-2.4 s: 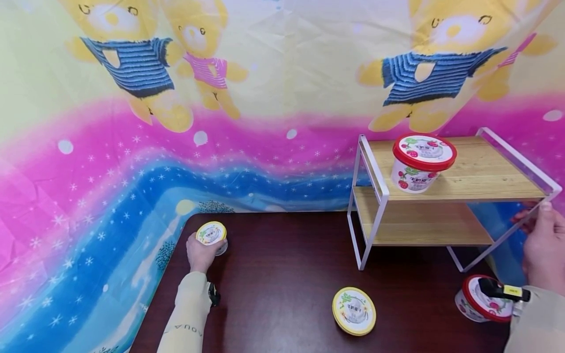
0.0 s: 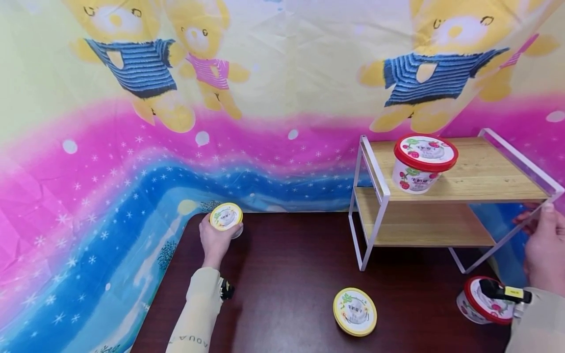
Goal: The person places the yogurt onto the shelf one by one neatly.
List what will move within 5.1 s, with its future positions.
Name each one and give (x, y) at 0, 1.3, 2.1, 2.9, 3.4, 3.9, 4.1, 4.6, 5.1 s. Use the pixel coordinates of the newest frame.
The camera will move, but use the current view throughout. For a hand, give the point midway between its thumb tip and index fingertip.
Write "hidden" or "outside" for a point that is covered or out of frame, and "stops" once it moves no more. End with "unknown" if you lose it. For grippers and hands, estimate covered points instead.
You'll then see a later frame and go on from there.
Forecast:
yogurt cup with yellow lid: (227, 221) (241, 216) (247, 215) (252, 214) (255, 214) (259, 215) (261, 215) (269, 216) (276, 217)
left hand: (227, 219) (242, 214) (249, 213) (254, 212) (258, 212) (261, 212) (263, 212) (271, 213) (278, 214)

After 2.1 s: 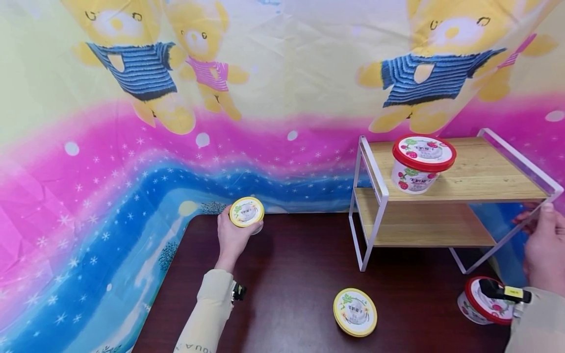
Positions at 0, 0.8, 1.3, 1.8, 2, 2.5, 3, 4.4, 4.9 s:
yogurt cup with yellow lid: (247, 216) (252, 215) (255, 215) (259, 216) (261, 216) (269, 217) (275, 218) (291, 221) (298, 223)
left hand: (249, 214) (254, 213) (258, 213) (261, 213) (263, 213) (271, 214) (278, 215) (294, 218) (300, 221)

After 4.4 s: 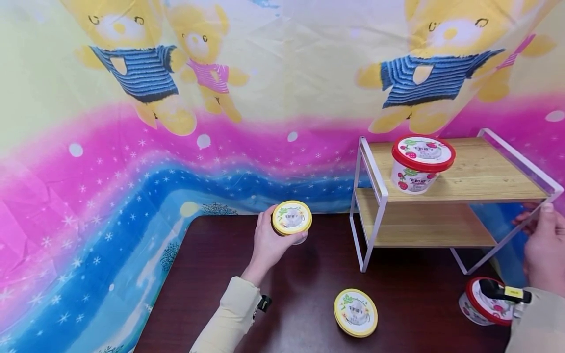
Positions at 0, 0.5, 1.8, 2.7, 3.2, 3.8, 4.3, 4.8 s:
yogurt cup with yellow lid: (291, 222) (298, 224) (317, 231) (331, 236) (341, 239) (353, 245) (361, 251) (372, 258)
left hand: (294, 219) (301, 221) (321, 228) (335, 234) (346, 237) (357, 243) (365, 249) (376, 256)

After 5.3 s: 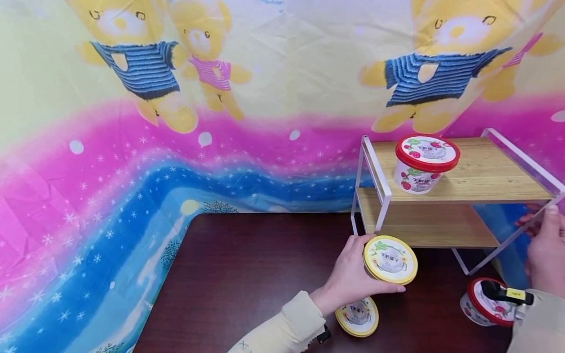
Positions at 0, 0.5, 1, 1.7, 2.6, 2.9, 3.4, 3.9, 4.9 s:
yogurt cup with yellow lid: (388, 264) (400, 265) (413, 262) (430, 255) (430, 232) (426, 225) (417, 219) (412, 218) (409, 219)
left hand: (392, 261) (405, 262) (418, 259) (434, 253) (434, 226) (427, 218) (418, 214) (411, 212) (417, 206)

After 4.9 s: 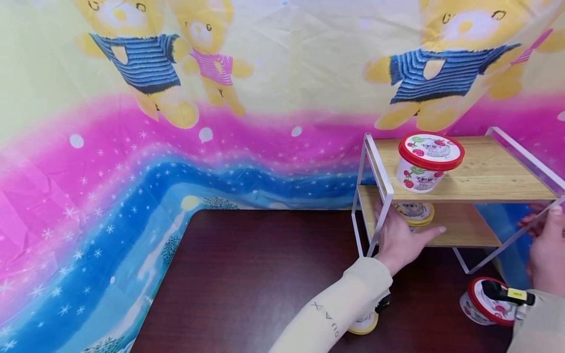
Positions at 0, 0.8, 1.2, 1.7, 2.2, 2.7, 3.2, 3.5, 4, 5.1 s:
left hand: (419, 204) (431, 211) (438, 222) (442, 230) (435, 234) (420, 236) (400, 231) (392, 230) (385, 211) (395, 197)

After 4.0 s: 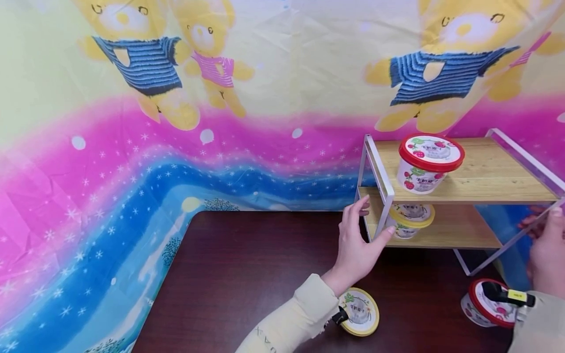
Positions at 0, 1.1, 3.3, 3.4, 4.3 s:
left hand: (385, 213) (395, 198) stops
right hand: (551, 207) (552, 208) outside outside (524, 212)

